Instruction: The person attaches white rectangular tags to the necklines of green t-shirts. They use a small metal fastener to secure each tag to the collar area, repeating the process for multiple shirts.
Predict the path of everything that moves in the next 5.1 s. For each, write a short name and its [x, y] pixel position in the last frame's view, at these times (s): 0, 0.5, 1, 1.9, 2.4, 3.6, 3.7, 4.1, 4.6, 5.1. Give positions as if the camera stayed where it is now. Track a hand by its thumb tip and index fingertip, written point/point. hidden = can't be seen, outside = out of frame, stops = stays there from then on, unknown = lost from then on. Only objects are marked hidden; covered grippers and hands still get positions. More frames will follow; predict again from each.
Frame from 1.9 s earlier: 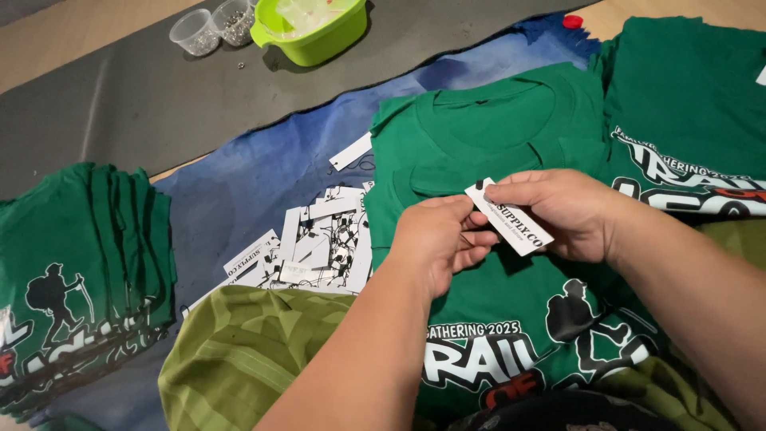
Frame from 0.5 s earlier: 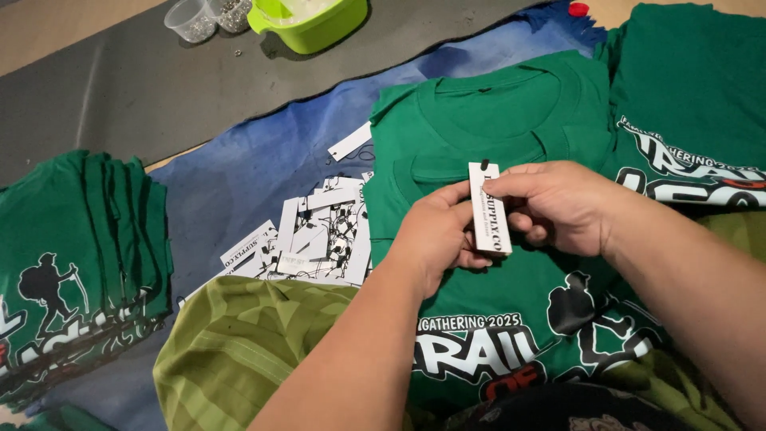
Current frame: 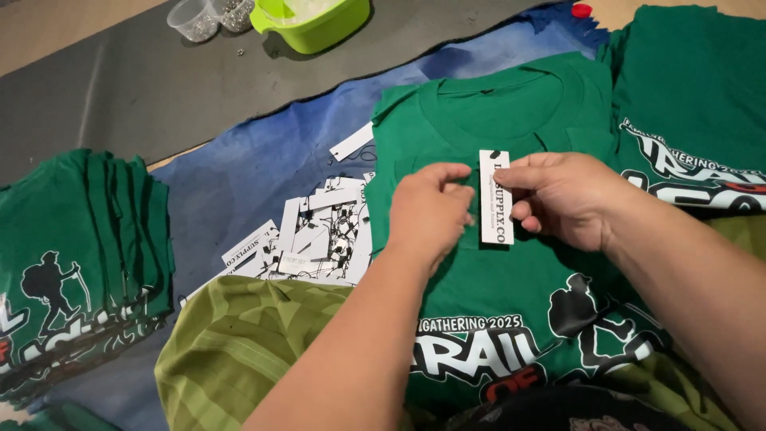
white rectangular hang tag: [496, 198] [497, 192] [500, 196] [493, 193] [493, 187] [496, 181] [495, 182] [493, 182] [492, 181] [494, 195]
left hand: [463, 192]/[465, 175] [453, 174]/[467, 153] [469, 179]/[481, 162] [464, 223]/[458, 211] [458, 240]/[456, 242] [476, 222]/[471, 232] [481, 228]/[469, 230] [482, 225]/[452, 229] [489, 232]/[478, 231] [486, 227]/[481, 229]
right hand: [498, 176]/[505, 181] [500, 173]/[499, 167] [504, 178]/[503, 168] [504, 177]/[519, 140] [508, 173]/[514, 150] [513, 171]/[522, 147] [513, 171]/[522, 147] [509, 172]/[519, 148] [504, 175]/[513, 152] [510, 191]/[492, 170]

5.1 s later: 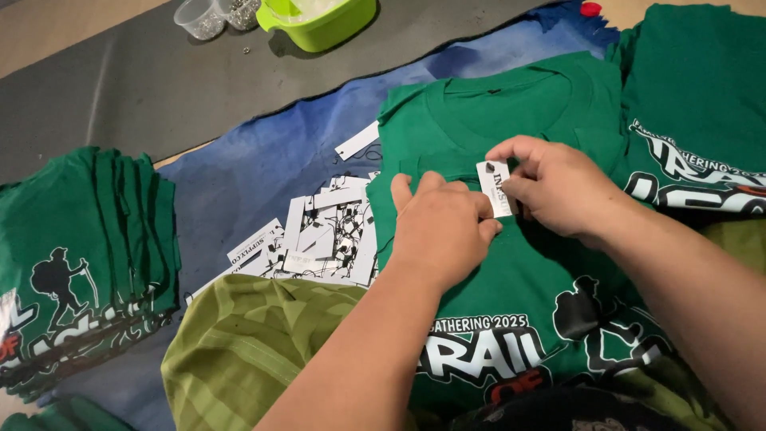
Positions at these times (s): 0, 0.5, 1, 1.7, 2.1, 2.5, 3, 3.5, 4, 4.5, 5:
left hand: [488, 223]/[482, 226] [486, 218]/[486, 195] [489, 220]/[480, 176] [476, 218]/[462, 153] [488, 217]/[475, 167] [507, 224]/[477, 168] [510, 230]/[471, 165] [503, 200]/[478, 151] [500, 190]/[481, 147] [486, 181]/[467, 153] [469, 191]/[449, 140]
right hand: [512, 187]/[494, 166] [512, 204]/[506, 196] [511, 197]/[504, 191] [481, 203]/[495, 174] [491, 193]/[500, 184] [489, 196]/[493, 188] [528, 189]/[517, 175] [513, 183]/[506, 142] [568, 159]/[542, 136] [579, 169]/[573, 129] [578, 177]/[584, 139]

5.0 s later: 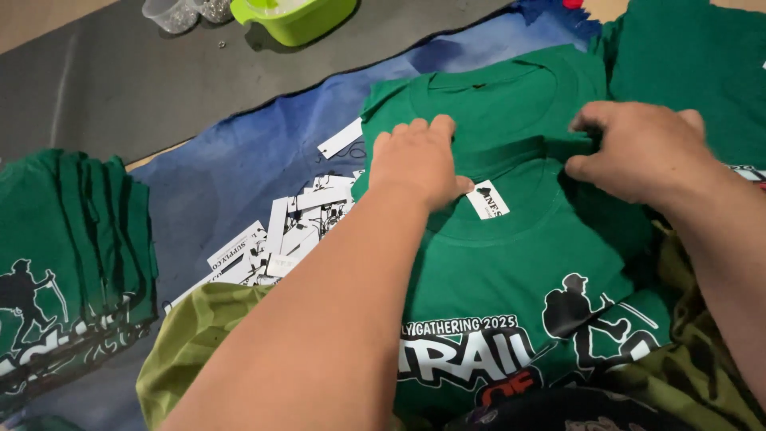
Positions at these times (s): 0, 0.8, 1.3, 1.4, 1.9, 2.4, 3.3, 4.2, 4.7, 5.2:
green printed t-shirt: [512, 275] [514, 276] [516, 277] [515, 277] [518, 267] [521, 254] [579, 259] [756, 141] outside outside
left hand: [464, 187]/[442, 133] [391, 193]/[394, 172] [366, 214]/[374, 186] [366, 191]/[362, 165] [352, 186]/[357, 189] [363, 169]/[370, 174] [440, 175]/[441, 154] [582, 99]/[587, 33] [718, 16]/[656, 4] [650, 84]/[624, 21]
right hand: [577, 170]/[583, 131] [604, 165]/[590, 142] [618, 159]/[592, 141] [617, 144]/[600, 117] [592, 149]/[598, 137] [612, 112]/[645, 90] [643, 156]/[671, 103] outside outside outside

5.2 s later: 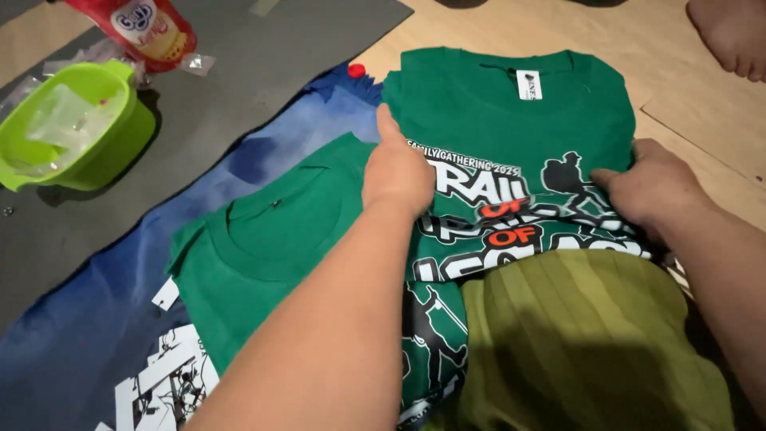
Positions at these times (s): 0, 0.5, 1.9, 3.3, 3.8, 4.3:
left hand: [411, 158]/[377, 110] [438, 196]/[418, 157] [390, 343]/[349, 279] [404, 370]/[350, 283] [387, 359]/[362, 287] [380, 344]/[372, 299]
right hand: [600, 178]/[625, 168] [566, 181]/[584, 127] [412, 320]/[373, 250] [411, 320]/[372, 248] [397, 321]/[370, 249] [384, 312]/[366, 262]

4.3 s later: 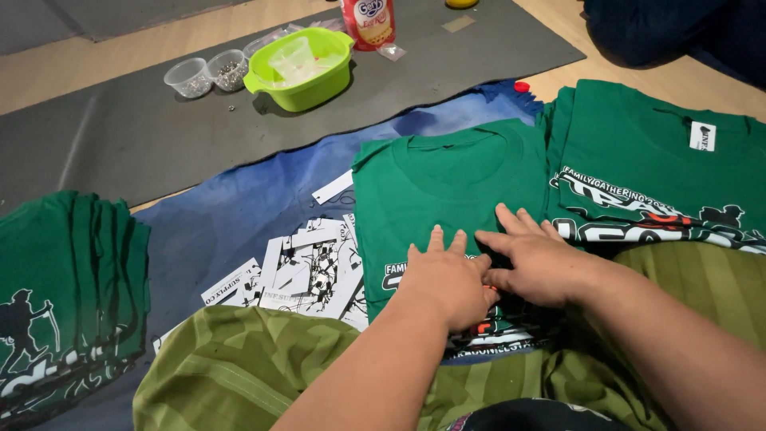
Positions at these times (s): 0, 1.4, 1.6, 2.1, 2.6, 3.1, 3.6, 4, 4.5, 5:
green printed t-shirt: [461, 221] [458, 219] [457, 221] [457, 220] [456, 219] [458, 223] [460, 223] [463, 252] [465, 288] [465, 288]
left hand: [491, 291]/[484, 262] [484, 267]/[480, 257] [483, 268]/[481, 257] [477, 283]/[478, 261] [466, 281]/[469, 271] [454, 273]/[464, 279] [450, 274]/[461, 274] [451, 321]/[434, 318] [459, 273]/[439, 225] [414, 240]/[377, 205]
right hand: [489, 277]/[480, 237] [509, 278]/[483, 253] [508, 279]/[485, 254] [506, 278]/[504, 272] [511, 274]/[500, 271] [528, 273]/[503, 270] [537, 254]/[513, 262] [512, 306]/[515, 313] [464, 256]/[458, 208] [449, 258]/[454, 211]

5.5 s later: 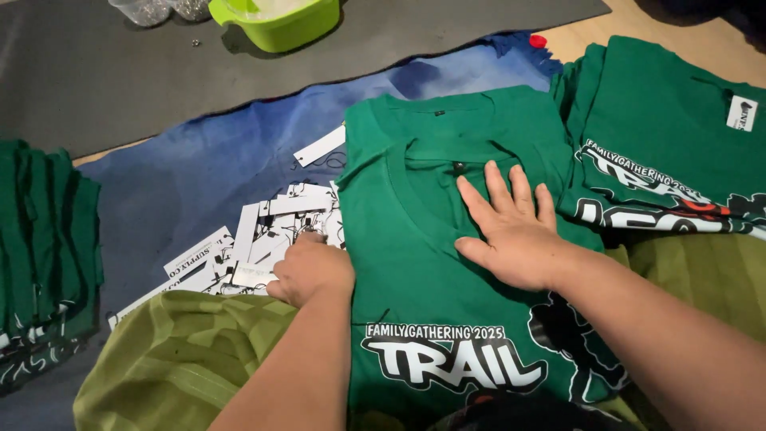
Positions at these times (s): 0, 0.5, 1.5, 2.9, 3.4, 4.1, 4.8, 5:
white rectangular hang tag: hidden hidden [377, 241] [403, 274] [398, 297] [481, 229] [472, 214] [474, 209]
left hand: [324, 251]/[323, 242] [321, 253]/[325, 254] [502, 187]/[490, 156] [501, 254]/[509, 267] [505, 205]/[465, 177] [490, 233]/[457, 230] [472, 211]/[441, 169] [452, 183]/[447, 170]
right hand: [461, 240]/[467, 182] [460, 239]/[467, 180] [467, 250]/[468, 195] [504, 173]/[500, 184] [520, 182]/[514, 190] [535, 177]/[537, 176] [499, 187]/[491, 180] [496, 190]/[495, 181]

